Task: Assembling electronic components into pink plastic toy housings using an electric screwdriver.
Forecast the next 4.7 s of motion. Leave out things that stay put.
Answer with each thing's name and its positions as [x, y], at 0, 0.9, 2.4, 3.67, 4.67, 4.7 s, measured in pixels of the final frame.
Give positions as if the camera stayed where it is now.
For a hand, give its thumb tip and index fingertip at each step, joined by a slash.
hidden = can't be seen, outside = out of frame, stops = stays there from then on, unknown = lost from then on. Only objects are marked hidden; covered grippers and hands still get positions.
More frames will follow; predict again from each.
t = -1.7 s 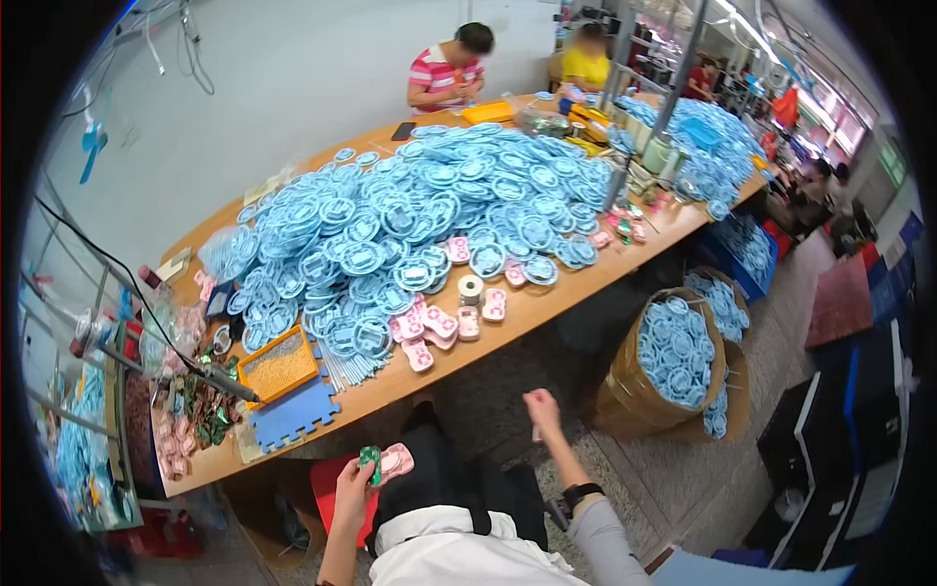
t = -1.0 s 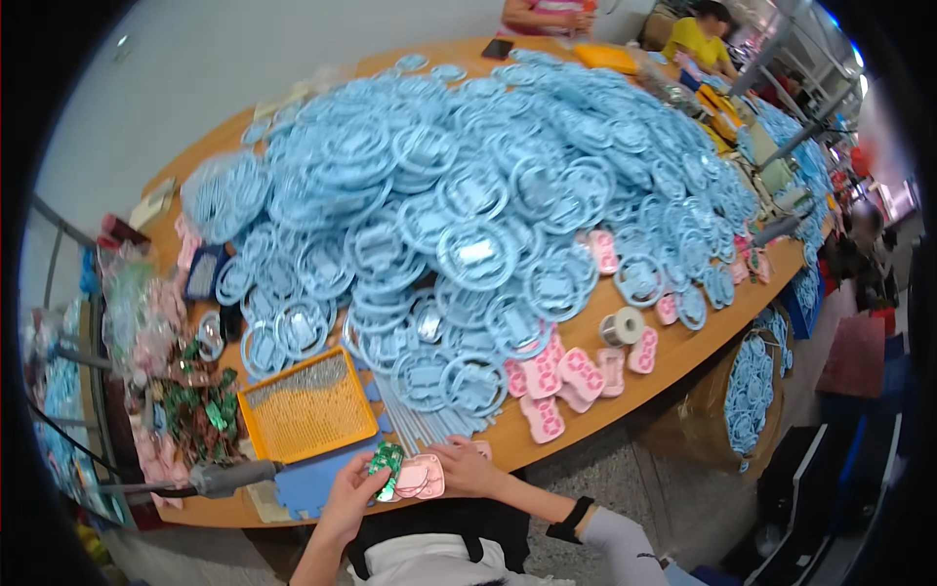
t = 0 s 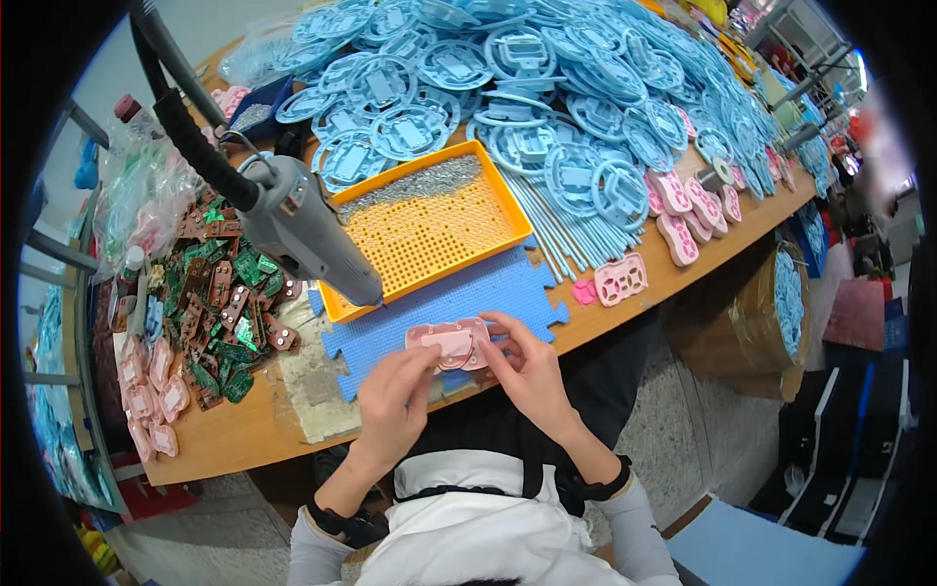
pink plastic toy housing: [448, 344] [443, 320] stops
green circuit board: [457, 332] [451, 326] [447, 356] [451, 371] stops
left hand: [430, 369]/[433, 348] [450, 349]/[440, 302] [426, 363]/[454, 323] [428, 369]/[453, 342] [420, 379]/[457, 344] [419, 378]/[456, 344]
right hand: [483, 344]/[483, 321] [483, 344]/[481, 326] [491, 360]/[476, 338] stops

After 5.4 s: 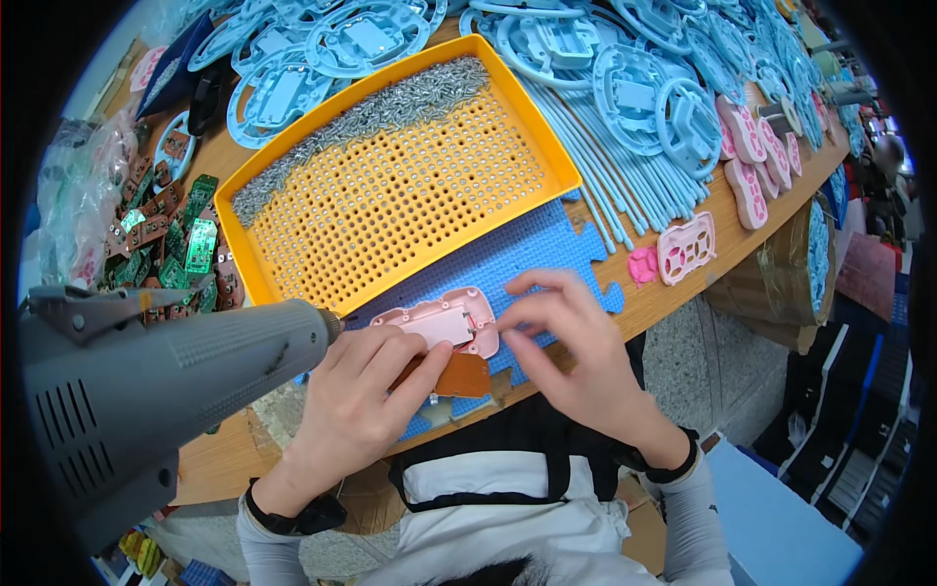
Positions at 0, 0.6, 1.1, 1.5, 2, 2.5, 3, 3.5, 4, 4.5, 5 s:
green circuit board: [447, 375] [442, 379] [443, 378] [442, 377] [446, 376] [448, 374] [441, 373] [445, 373] [439, 370] [420, 334] [425, 335]
left hand: [415, 388]/[441, 347] [403, 388]/[446, 350] [405, 385]/[442, 348] [407, 384]/[441, 345] [404, 379]/[445, 346] [406, 379]/[445, 345] [404, 377]/[440, 344] [406, 378]/[441, 345] [404, 370]/[437, 338] [407, 349]/[403, 307] [412, 359]/[412, 322]
right hand: [514, 342]/[509, 318] [482, 330]/[486, 296] [479, 326]/[490, 305] [485, 336]/[497, 312] [493, 362]/[486, 321] [489, 341]/[481, 311] [493, 376]/[480, 329] [503, 378]/[489, 328] [510, 377]/[474, 344] [510, 380]/[467, 346] [505, 385]/[476, 351]

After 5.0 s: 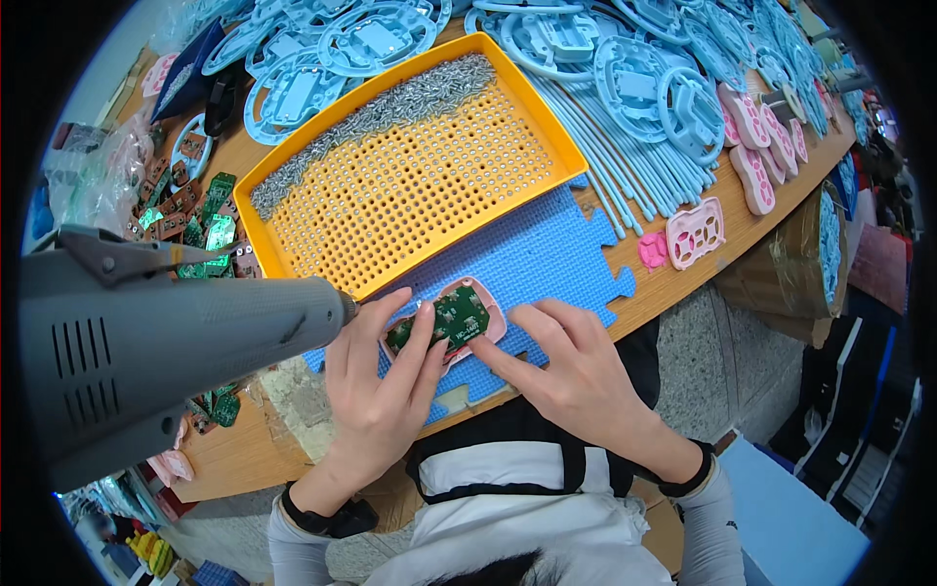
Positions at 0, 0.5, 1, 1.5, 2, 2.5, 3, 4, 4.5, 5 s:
pink plastic toy housing: [457, 322] [458, 320] [463, 320] [459, 319] [425, 332] [417, 335] [458, 324] [455, 327] [447, 329] [463, 322]
green circuit board: [441, 321] [453, 318] [457, 317] [459, 313] [428, 324] [428, 325] [460, 313] [458, 322] [444, 326] [463, 315]
left hand: [428, 346]/[427, 307] [460, 374]/[464, 335] [467, 375]/[474, 333] [463, 369]/[468, 329] [456, 377]/[470, 339] [453, 382]/[467, 344] [455, 374]/[474, 334] [458, 378]/[473, 343] [439, 373]/[467, 341] [460, 372]/[477, 340]
right hand: [520, 371]/[490, 337] [518, 368]/[489, 343] [523, 361]/[488, 324] [516, 341]/[490, 303] [442, 314]/[443, 308] [445, 308]/[449, 300] [497, 272]/[482, 254] [501, 332]/[487, 285] [496, 330]/[477, 288] [517, 318]/[499, 277]

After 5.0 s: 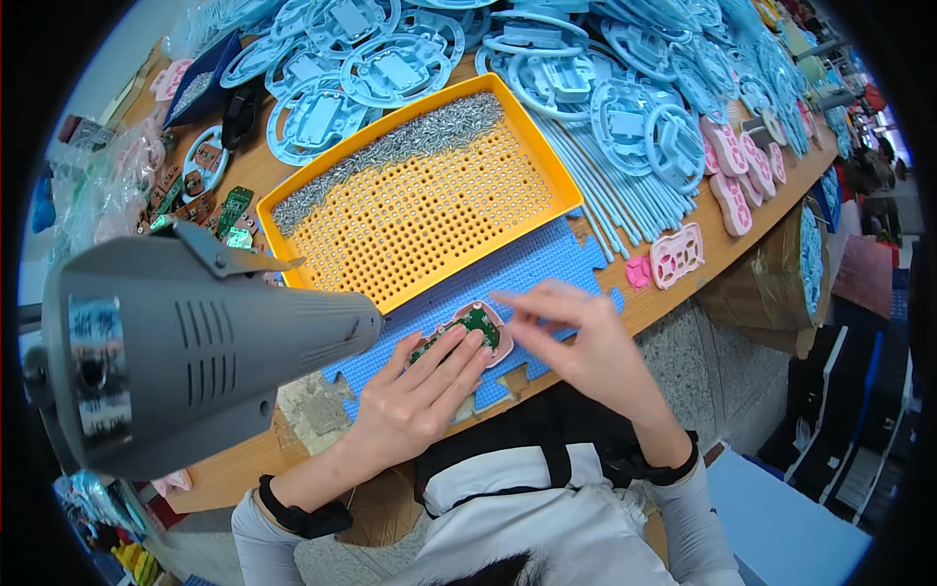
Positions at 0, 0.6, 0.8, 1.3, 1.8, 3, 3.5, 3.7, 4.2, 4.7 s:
pink plastic toy housing: [466, 338] [455, 336] [472, 340] [478, 345] [481, 347] stops
green circuit board: [466, 333] [451, 333] [468, 336] [474, 340] [477, 342] stops
gray electric screwdriver: [205, 344] [501, 202] [208, 288] [232, 150] [233, 169] [391, 302] [514, 356] [493, 350] [485, 337] [299, 173]
left hand: [462, 384]/[479, 354] [463, 398]/[487, 353] [462, 393]/[486, 347] [465, 403]/[489, 354] stops
right hand: [517, 333]/[501, 297] [308, 359]/[339, 233] [845, 310]/[393, 146] [626, 128]/[332, 101] [647, 157]/[345, 81] [647, 374]/[614, 308] [516, 443]/[541, 388] [496, 432]/[523, 387] [509, 410]/[515, 393] [712, 335]/[358, 96]

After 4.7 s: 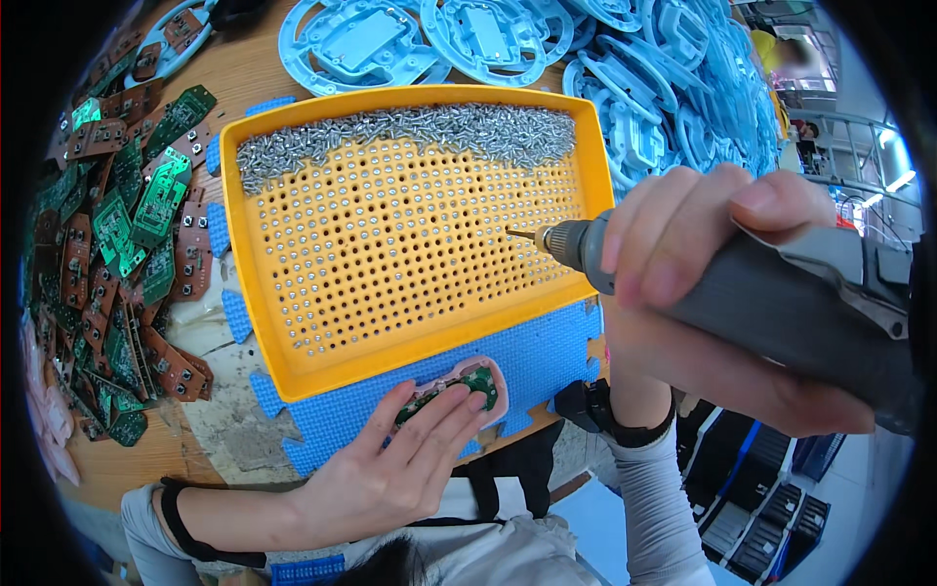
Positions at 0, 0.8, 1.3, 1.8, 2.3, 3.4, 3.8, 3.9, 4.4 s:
gray electric screwdriver: [739, 300] [698, 277] [665, 480] [632, 487] [599, 497] [725, 276] [717, 281] [733, 306] [573, 571]
left hand: [431, 456]/[462, 414] [433, 455]/[461, 414] [436, 462]/[459, 424] [433, 462]/[455, 428] [436, 462]/[459, 421] [432, 459]/[466, 417] [433, 461]/[470, 417] [434, 459]/[479, 412] [423, 453]/[439, 385]
right hand: [814, 508]/[771, 194] [802, 478]/[734, 167] [674, 570]/[709, 500] [646, 548]/[667, 500] [610, 534]/[625, 498] [810, 453]/[744, 198] [787, 450]/[715, 181] [827, 475]/[775, 203] outside

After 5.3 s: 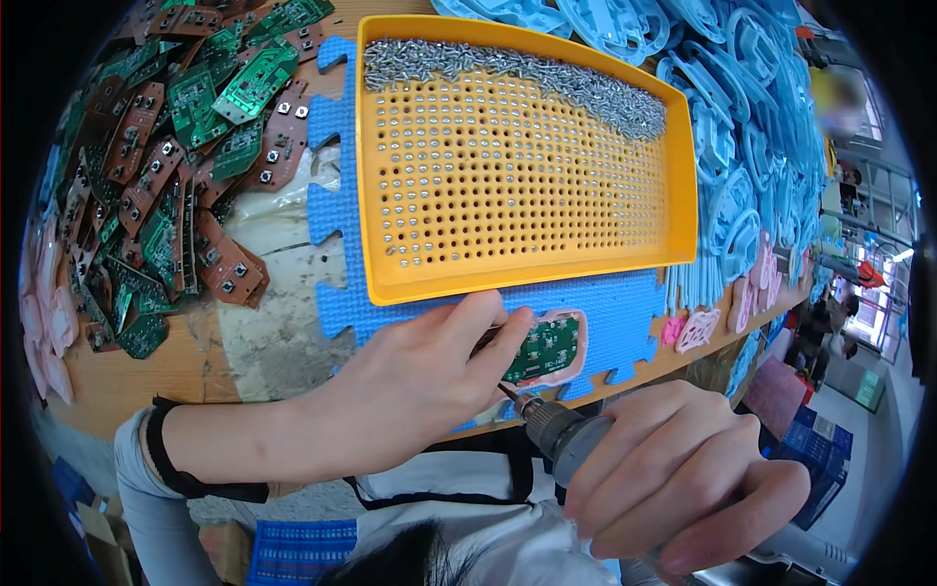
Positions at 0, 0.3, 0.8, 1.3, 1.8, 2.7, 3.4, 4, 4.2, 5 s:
pink plastic toy housing: [539, 352] [540, 354] [536, 351] [527, 358] [569, 461] [598, 517] [590, 489] [611, 526] [600, 524] [577, 486]
green circuit board: [539, 349] [541, 350] [537, 348] [528, 353] [570, 457] [596, 517] [591, 486] [611, 524] [601, 522] [577, 484]
gray electric screwdriver: [651, 491] [621, 519] [684, 540] hidden [871, 358] stops
left hand: [471, 389]/[520, 320] [485, 384]/[520, 320] [495, 386]/[525, 322] [483, 412]/[531, 310] [523, 500]/[542, 491] [547, 530]/[579, 538] [548, 517]/[577, 508] [575, 559]/[610, 509] [589, 541]/[598, 462] [573, 496]/[569, 459]
right hand: [678, 564]/[704, 533] outside/[645, 565] [649, 550]/[664, 551] [869, 400]/[797, 227] [697, 408]/[732, 357] [633, 502]/[621, 495] [631, 451]/[612, 432] [612, 560]/[648, 460] [601, 559]/[643, 472] [593, 493]/[627, 429]

